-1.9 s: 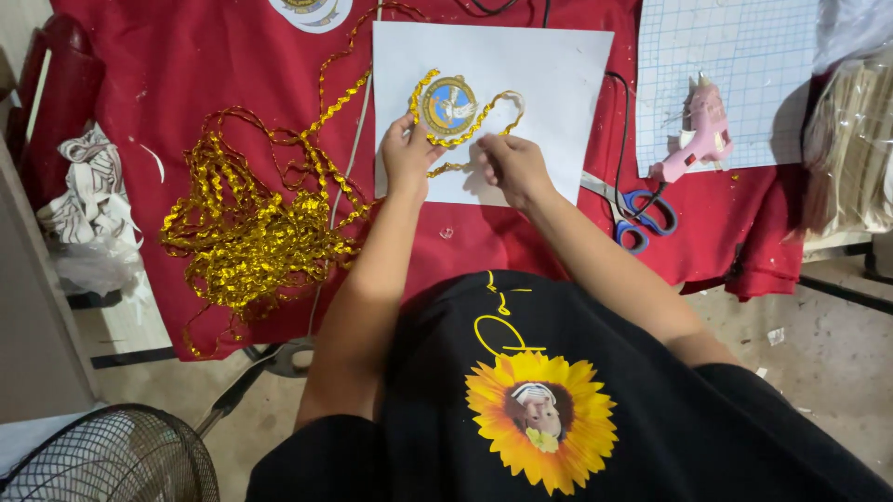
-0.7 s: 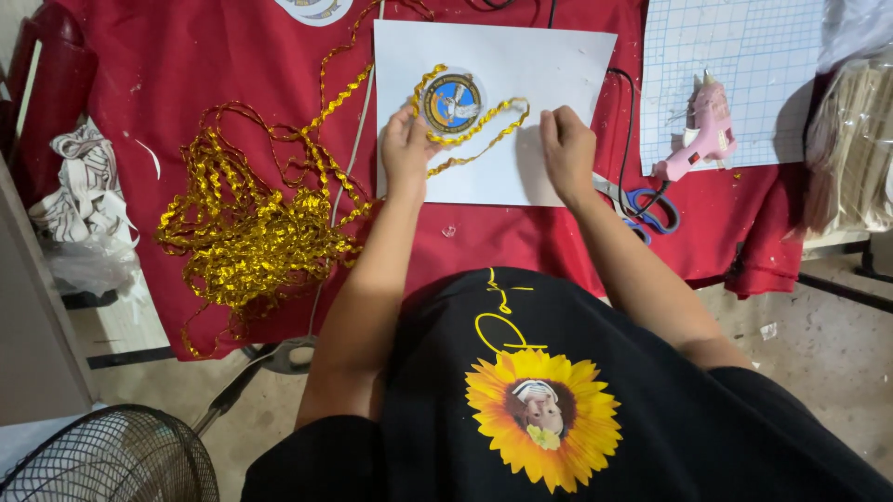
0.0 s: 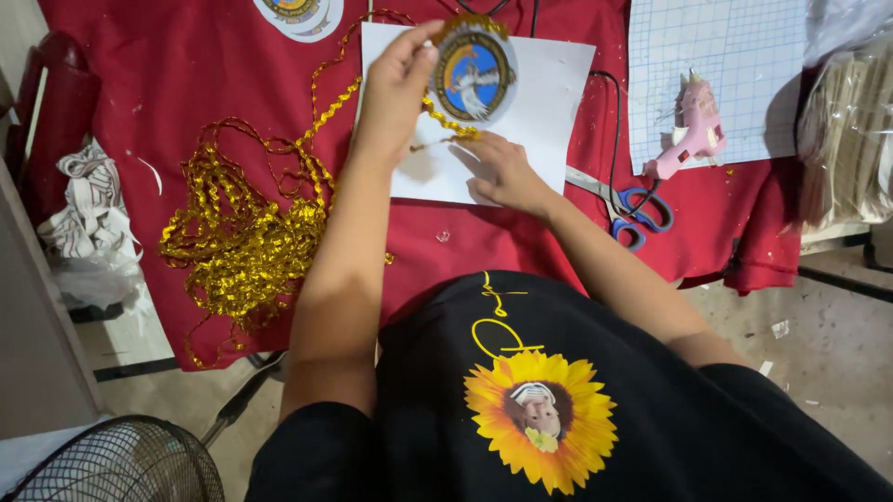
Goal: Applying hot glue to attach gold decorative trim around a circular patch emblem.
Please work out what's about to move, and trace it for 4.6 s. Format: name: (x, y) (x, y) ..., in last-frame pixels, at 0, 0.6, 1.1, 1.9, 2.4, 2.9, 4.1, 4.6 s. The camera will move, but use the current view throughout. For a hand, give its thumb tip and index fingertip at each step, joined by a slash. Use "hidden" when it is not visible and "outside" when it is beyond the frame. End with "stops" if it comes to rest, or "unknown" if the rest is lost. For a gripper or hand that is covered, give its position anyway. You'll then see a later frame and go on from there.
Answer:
round blue and gold emblem patch: (470, 75) (453, 125) (456, 123) (464, 116) (464, 116) (444, 118) (457, 122) (456, 122)
gold wavy decorative trim: (251, 244) (262, 240) (261, 235) (278, 221) (279, 225) (267, 239) stops
plain white paper sheet: (477, 125) (472, 164) (497, 165) stops
pink hot glue gun: (696, 125) (696, 125) (696, 125) (713, 116) (728, 92) (735, 93) (507, 146) (506, 146)
left hand: (434, 54)/(442, 26) (435, 98)/(439, 84) (451, 163)/(457, 146) (462, 169)/(468, 159) (470, 171)/(467, 164) (453, 162)/(452, 148) (444, 155)/(440, 155) (445, 155)/(441, 155)
right hand: (473, 185)/(461, 143) (466, 184)/(449, 186) (469, 177)/(463, 171) (692, 135)/(707, 151) (703, 115)/(732, 108) (722, 122)/(725, 96) (509, 159)/(510, 167) (508, 161)/(512, 170)

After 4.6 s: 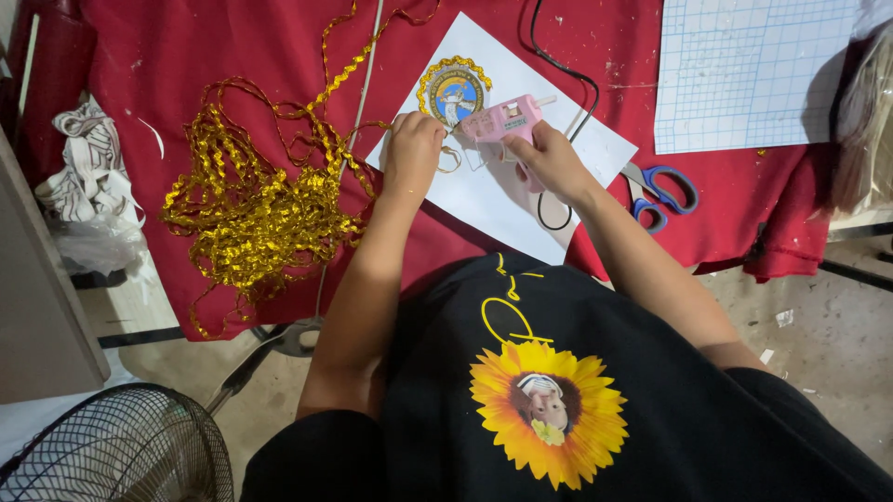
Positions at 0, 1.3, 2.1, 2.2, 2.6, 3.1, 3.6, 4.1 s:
pink hot glue gun: (507, 124) (520, 122) (528, 119) (530, 118) (535, 114) (540, 110) (544, 106) (736, 93)
right hand: (509, 139)/(513, 148) (523, 136)/(525, 146) (530, 134)/(531, 144) (532, 133)/(532, 141) (537, 129)/(537, 136) (541, 123)/(540, 130) (542, 123)/(544, 128) (744, 105)/(711, 105)

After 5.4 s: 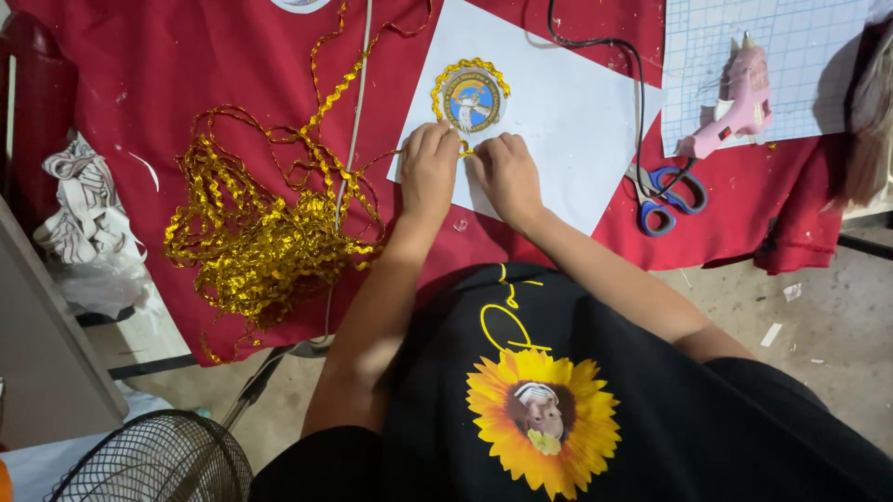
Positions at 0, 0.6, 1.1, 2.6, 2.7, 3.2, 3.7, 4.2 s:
round blue and gold emblem patch: (470, 99) (470, 98) (472, 97) (465, 92) (464, 93) (461, 91) stops
right hand: (474, 160)/(481, 154) (487, 174)/(485, 157) (486, 144)/(492, 142) (490, 132)/(499, 132) (492, 138)/(499, 132) (487, 130)/(495, 131) (481, 125)/(496, 129) (494, 120)/(498, 121)

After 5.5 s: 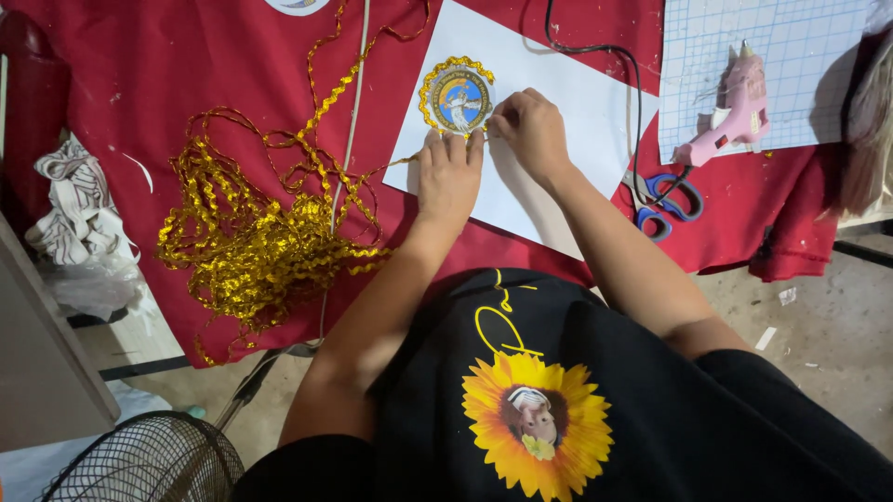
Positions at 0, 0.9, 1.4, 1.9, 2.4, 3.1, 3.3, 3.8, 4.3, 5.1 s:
left hand: (467, 158)/(474, 129) (468, 157)/(475, 126) (467, 156)/(475, 126) (469, 150)/(479, 122) (468, 153)/(477, 121) (469, 153)/(477, 121) (468, 152)/(475, 119) (468, 153)/(474, 119) (468, 151)/(476, 117) (443, 197)/(438, 195)
right hand: (495, 121)/(503, 116) (500, 117)/(500, 111) (496, 111)/(499, 104) (492, 111)/(498, 104) (501, 106)/(502, 98) (495, 102)/(500, 93) (512, 115)/(500, 97) (500, 130)/(485, 105) (503, 135)/(487, 107) (515, 115)/(507, 103)

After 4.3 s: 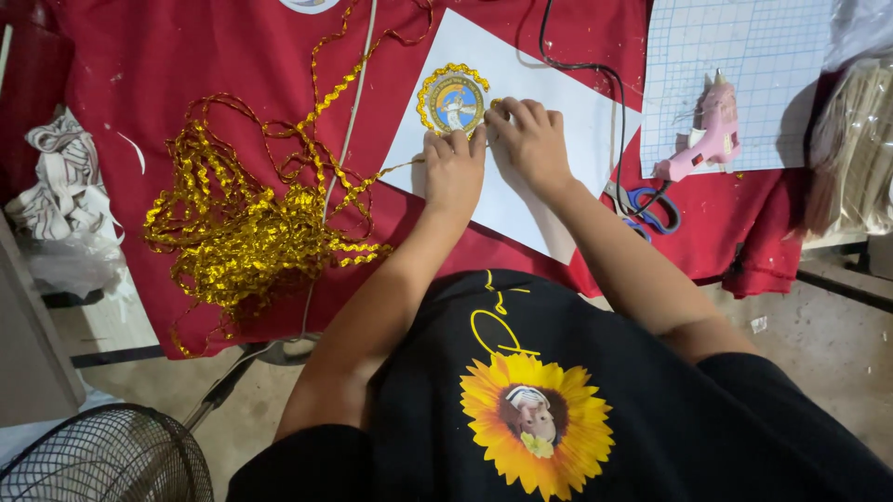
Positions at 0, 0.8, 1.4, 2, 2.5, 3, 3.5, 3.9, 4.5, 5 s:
round blue and gold emblem patch: (453, 103) (451, 101) (449, 98) (446, 101) (449, 98) (455, 89) (486, 89) (489, 88) (478, 87) (464, 100)
gold wavy decorative trim: (248, 240) (243, 237) (243, 234) (239, 237) (238, 231) (239, 236) (236, 239) stops
plain white paper sheet: (508, 137) (508, 137) (508, 137) (508, 137) (508, 137) (508, 137) (503, 101) (504, 100) (501, 100) (485, 113)
left hand: (468, 156)/(476, 125) (444, 195)/(440, 192) (451, 132)/(410, 112) (451, 134)/(401, 106) (431, 128)/(418, 119) (454, 119)/(457, 123) (459, 123)/(465, 130) (468, 132)/(472, 139) (461, 130)/(467, 131) (439, 127)/(442, 120)
right hand: (502, 142)/(488, 115) (514, 123)/(507, 110) (526, 165)/(520, 147) (474, 167)/(464, 145) (474, 168)/(461, 134) (481, 152)/(473, 128) (528, 121)/(529, 126) (488, 144)/(489, 129) (478, 137)/(483, 132) (568, 68)/(593, 49)

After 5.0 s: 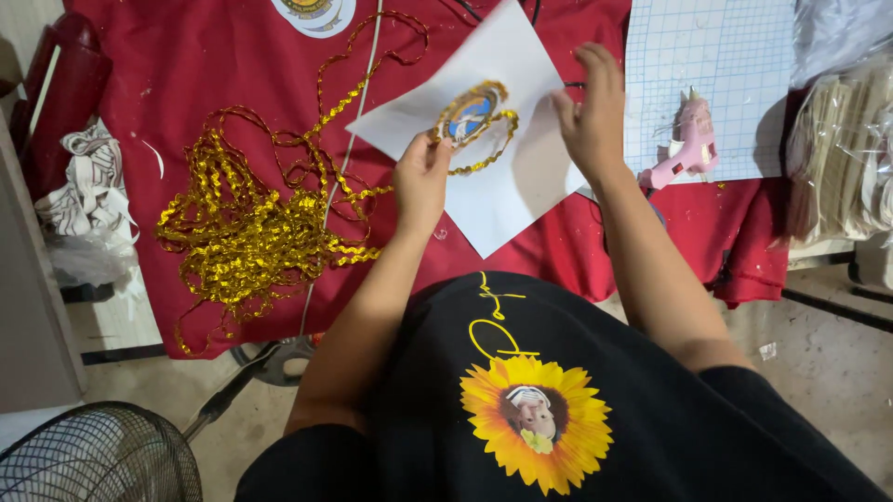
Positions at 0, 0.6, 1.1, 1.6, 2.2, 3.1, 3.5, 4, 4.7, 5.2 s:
round blue and gold emblem patch: (469, 116) (423, 113) (466, 134) (474, 126) (476, 125) (477, 129) (493, 134) (493, 132) (478, 127) (477, 127)
gold wavy decorative trim: (253, 238) (252, 244) (250, 245) (256, 240) (258, 238) (273, 237) (288, 234) (291, 232) (274, 245) (270, 238)
plain white paper sheet: (488, 131) (498, 147) (499, 146) (506, 157) stops
pink hot glue gun: (694, 141) (694, 141) (694, 141) (694, 141) (694, 141) (694, 141) (711, 145) (753, 131) (583, 154) (544, 155)
left hand: (446, 139)/(449, 134) (400, 129)/(404, 120) (444, 123)/(439, 95) (466, 163)/(469, 152) (475, 173)/(475, 157) (474, 166)/(476, 155) (472, 166)/(483, 160) (470, 171)/(479, 164) (475, 165)/(467, 161) (472, 163)/(471, 155)
right hand: (562, 84)/(583, 67) (552, 111)/(565, 103) (508, 160)/(494, 139) (500, 172)/(506, 163) (494, 174)/(483, 164) (692, 178)/(696, 180) (693, 163)/(696, 174) (721, 153)/(746, 140) (582, 167)/(575, 163) (539, 168)/(538, 167)

